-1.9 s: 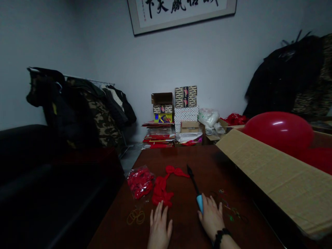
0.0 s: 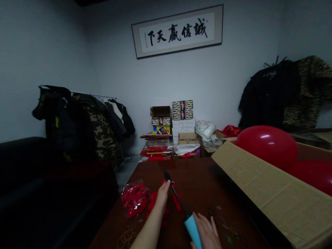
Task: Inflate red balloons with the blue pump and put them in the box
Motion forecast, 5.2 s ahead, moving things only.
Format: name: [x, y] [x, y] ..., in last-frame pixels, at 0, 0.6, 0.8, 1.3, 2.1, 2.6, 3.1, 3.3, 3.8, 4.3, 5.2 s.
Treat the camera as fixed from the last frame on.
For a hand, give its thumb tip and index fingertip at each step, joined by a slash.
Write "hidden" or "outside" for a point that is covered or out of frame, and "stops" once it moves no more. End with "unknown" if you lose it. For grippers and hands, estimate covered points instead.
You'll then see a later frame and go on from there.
blue hand pump with black nozzle: [190, 223] [195, 221] [199, 223] [208, 238] [206, 240] [206, 240] [203, 241] [201, 243] [202, 230] [196, 235] [194, 235]
uninflated red balloon: [176, 198] [177, 198] [177, 198] [178, 198] [179, 199] [180, 201] [183, 199] [185, 198] [189, 196] [180, 199] [179, 199]
left hand: [169, 180]/[173, 181] [188, 205]/[192, 209] [188, 213]/[188, 210] [182, 216]/[185, 211] [177, 212]/[181, 212] [178, 217]/[181, 216] [181, 219]/[187, 218] [181, 218]/[190, 217] [178, 204]/[184, 211] [179, 198]/[185, 198] [178, 201]/[183, 202]
right hand: [199, 244]/[192, 216] [197, 233]/[195, 212] [203, 236]/[201, 216] outside/[210, 232] outside/[206, 232] outside/[204, 232] outside/[202, 234] outside/[200, 239] [202, 235]/[201, 224] [196, 241]/[194, 230] [193, 238]/[195, 229]

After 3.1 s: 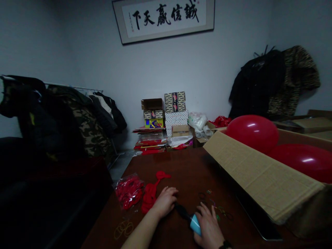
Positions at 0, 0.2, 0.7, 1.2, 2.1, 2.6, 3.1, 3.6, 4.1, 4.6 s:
blue hand pump with black nozzle: [195, 222] [192, 224] [193, 213] [187, 218] [186, 218] [188, 218] [187, 220] [184, 219] [186, 218] [184, 220]
uninflated red balloon: [176, 188] [177, 187] [181, 185] [172, 189] [171, 189] [172, 191] [171, 192] [169, 190] stops
left hand: [174, 206]/[179, 205] [174, 205]/[182, 203] [171, 193]/[177, 198] [172, 188]/[177, 187] [171, 190]/[176, 190] [173, 191]/[174, 195] [174, 190]/[178, 194] [172, 191]/[175, 190] stops
right hand: [199, 234]/[194, 216] [195, 232]/[192, 221] [193, 217]/[193, 208] [187, 224]/[187, 214] [185, 221]/[187, 213] [186, 222]/[189, 212] [186, 226]/[188, 214] [183, 220]/[183, 214] [185, 223]/[186, 213] [184, 221]/[183, 214]

